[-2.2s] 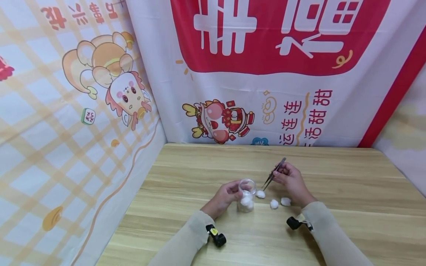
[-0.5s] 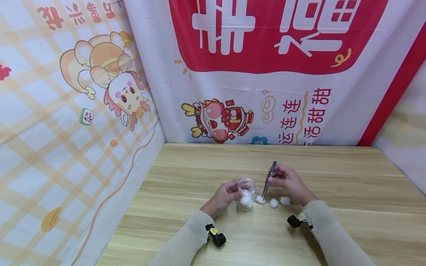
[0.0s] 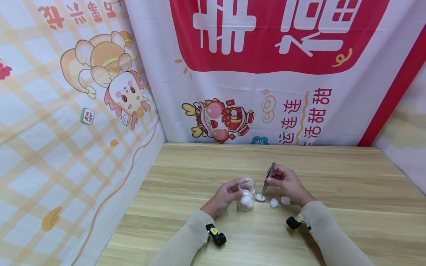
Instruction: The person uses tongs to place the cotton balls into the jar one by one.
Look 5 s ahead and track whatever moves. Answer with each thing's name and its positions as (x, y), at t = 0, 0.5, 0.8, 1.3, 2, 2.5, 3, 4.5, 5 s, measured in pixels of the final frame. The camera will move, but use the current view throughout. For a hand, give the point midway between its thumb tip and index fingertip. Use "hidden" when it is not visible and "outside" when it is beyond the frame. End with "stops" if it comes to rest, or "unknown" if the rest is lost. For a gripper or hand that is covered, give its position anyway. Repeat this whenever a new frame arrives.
metal tweezers: (269, 180) (270, 176) (272, 174) (276, 171) (282, 162) (280, 155) (273, 153) (259, 164) (260, 164)
white cotton ball: (260, 198) (261, 198) (262, 195) (264, 191) (266, 180) (263, 173) (257, 171) hidden hidden
right hand: (264, 176) (265, 173) (267, 171) (273, 167) (279, 158) (278, 150) (272, 148) (257, 159) (257, 159)

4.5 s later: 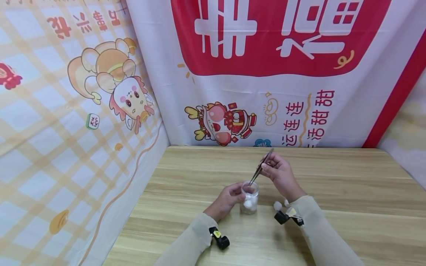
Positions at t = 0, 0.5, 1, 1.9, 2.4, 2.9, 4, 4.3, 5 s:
metal tweezers: (262, 166) (262, 167) (264, 168) (276, 167) (283, 172) (291, 175) (300, 183) stops
right hand: (259, 162) (260, 162) (260, 162) (274, 160) (281, 166) (289, 169) (297, 177) (296, 179) (296, 181)

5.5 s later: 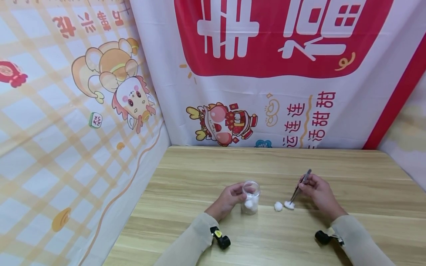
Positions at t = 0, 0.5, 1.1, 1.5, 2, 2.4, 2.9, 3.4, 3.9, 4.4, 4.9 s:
metal tweezers: (301, 186) (301, 184) (302, 176) (302, 170) (300, 166) (296, 161) (283, 161) (274, 161) (267, 163) (265, 166) (263, 167)
white cotton ball: (289, 205) (289, 203) (289, 195) (288, 189) (284, 184) (278, 181) (268, 179) (259, 179) (252, 183) (250, 185) (249, 192)
right hand: (295, 182) (295, 180) (297, 172) (298, 166) (296, 162) (291, 158) (281, 155) (271, 155) (264, 158) (262, 159) (262, 160)

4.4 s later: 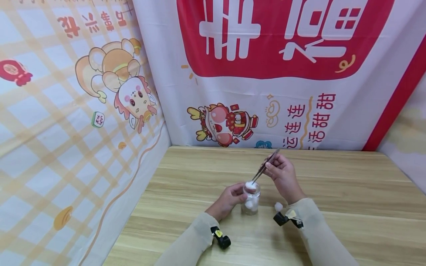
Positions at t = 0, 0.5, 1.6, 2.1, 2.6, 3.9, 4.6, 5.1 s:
metal tweezers: (266, 166) (264, 168) (274, 167) (280, 168) (287, 173) (293, 183) stops
right hand: (263, 160) (263, 161) (272, 160) (278, 162) (285, 166) (290, 178) (288, 182) (288, 181)

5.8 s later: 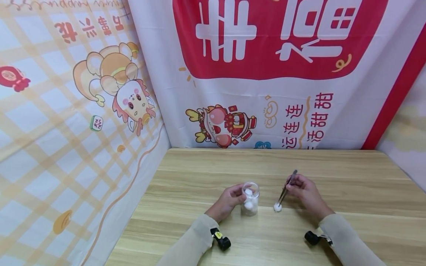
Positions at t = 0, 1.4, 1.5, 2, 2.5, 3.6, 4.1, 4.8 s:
metal tweezers: (288, 188) (290, 177) (289, 176) (285, 171) (281, 166) (272, 159) (266, 163) (265, 167)
white cotton ball: (278, 208) (277, 197) (277, 196) (271, 189) (266, 185) (256, 177) (252, 183) (253, 191)
right hand: (283, 183) (285, 173) (285, 171) (281, 165) (277, 160) (269, 153) (264, 157) (263, 159)

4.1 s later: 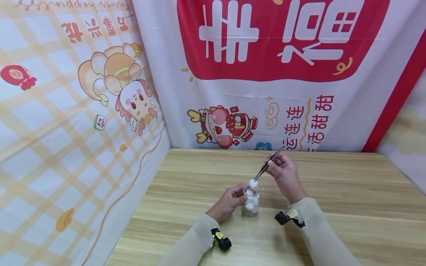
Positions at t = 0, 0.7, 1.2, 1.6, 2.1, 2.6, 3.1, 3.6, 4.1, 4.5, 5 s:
metal tweezers: (268, 164) (267, 167) (266, 168) (269, 168) (276, 167) (287, 175) (290, 178) (294, 183) (299, 188) (300, 192) (303, 194)
right hand: (265, 158) (264, 159) (264, 160) (266, 160) (272, 161) (281, 167) (285, 169) (287, 175) (293, 179) (294, 183) (298, 185)

